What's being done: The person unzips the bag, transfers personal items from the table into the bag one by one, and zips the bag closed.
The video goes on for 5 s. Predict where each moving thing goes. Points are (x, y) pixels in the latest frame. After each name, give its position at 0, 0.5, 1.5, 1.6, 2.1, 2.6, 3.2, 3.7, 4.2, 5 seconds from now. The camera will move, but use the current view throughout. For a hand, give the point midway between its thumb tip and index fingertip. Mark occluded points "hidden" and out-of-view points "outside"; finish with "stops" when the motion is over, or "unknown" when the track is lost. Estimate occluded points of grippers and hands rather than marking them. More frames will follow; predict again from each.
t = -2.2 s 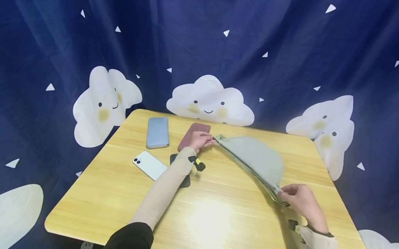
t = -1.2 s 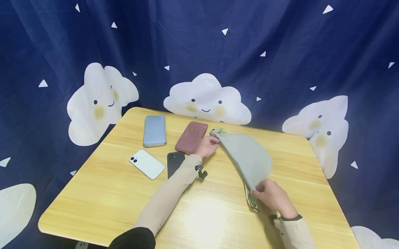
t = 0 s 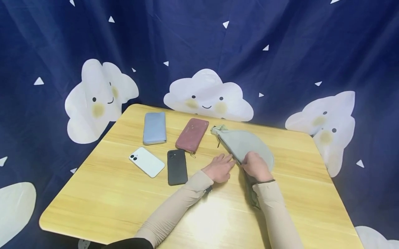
left hand: (232, 168) (238, 173) (237, 173) (237, 172) (234, 169) (218, 143) (186, 127) (179, 133) (181, 144) (182, 141)
right hand: (245, 169) (249, 162) (254, 154) stops

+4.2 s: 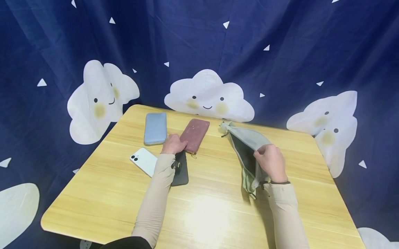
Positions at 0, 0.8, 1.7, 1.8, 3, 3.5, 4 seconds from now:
maroon wallet: (195, 135) (195, 135) (195, 135) (195, 135) (201, 134) (205, 137) (211, 142)
left hand: (182, 144) (183, 142) (184, 138) (185, 138) (188, 135) (193, 137) (198, 140)

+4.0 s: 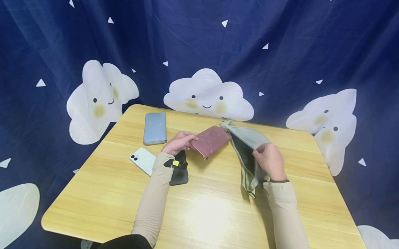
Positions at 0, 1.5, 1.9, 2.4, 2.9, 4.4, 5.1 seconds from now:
maroon wallet: (211, 141) (229, 148) (233, 148) stops
left hand: (197, 139) (218, 149) (225, 151) (229, 154) (231, 155) stops
right hand: (256, 153) (252, 153) (250, 154) (250, 155) (248, 155) (246, 153) (244, 153)

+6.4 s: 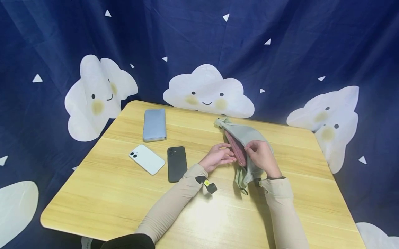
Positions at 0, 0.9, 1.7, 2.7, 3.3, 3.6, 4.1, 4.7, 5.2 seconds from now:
left hand: (230, 150) (233, 151) (233, 151) (225, 148) (201, 132) (176, 120) (146, 118) (146, 129) (146, 130)

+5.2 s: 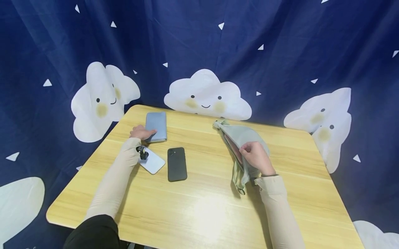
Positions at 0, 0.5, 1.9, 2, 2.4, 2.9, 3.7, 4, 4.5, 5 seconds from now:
light blue wallet: (156, 127) (157, 127) (158, 124) (158, 123) (160, 123) (163, 122) (169, 121) (173, 122) (178, 125) (183, 128)
left hand: (147, 131) (148, 132) (148, 129) (148, 128) (149, 129) (153, 128) (158, 127) (161, 127) (166, 130) (170, 133)

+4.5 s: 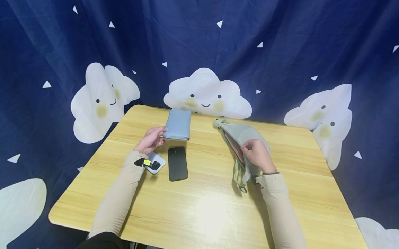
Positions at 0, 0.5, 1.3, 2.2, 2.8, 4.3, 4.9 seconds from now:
light blue wallet: (178, 124) (183, 127) (192, 135) (200, 142) (205, 144) (223, 144) (228, 145)
left hand: (166, 130) (170, 133) (179, 139) (188, 146) (193, 147) (213, 148) (219, 150)

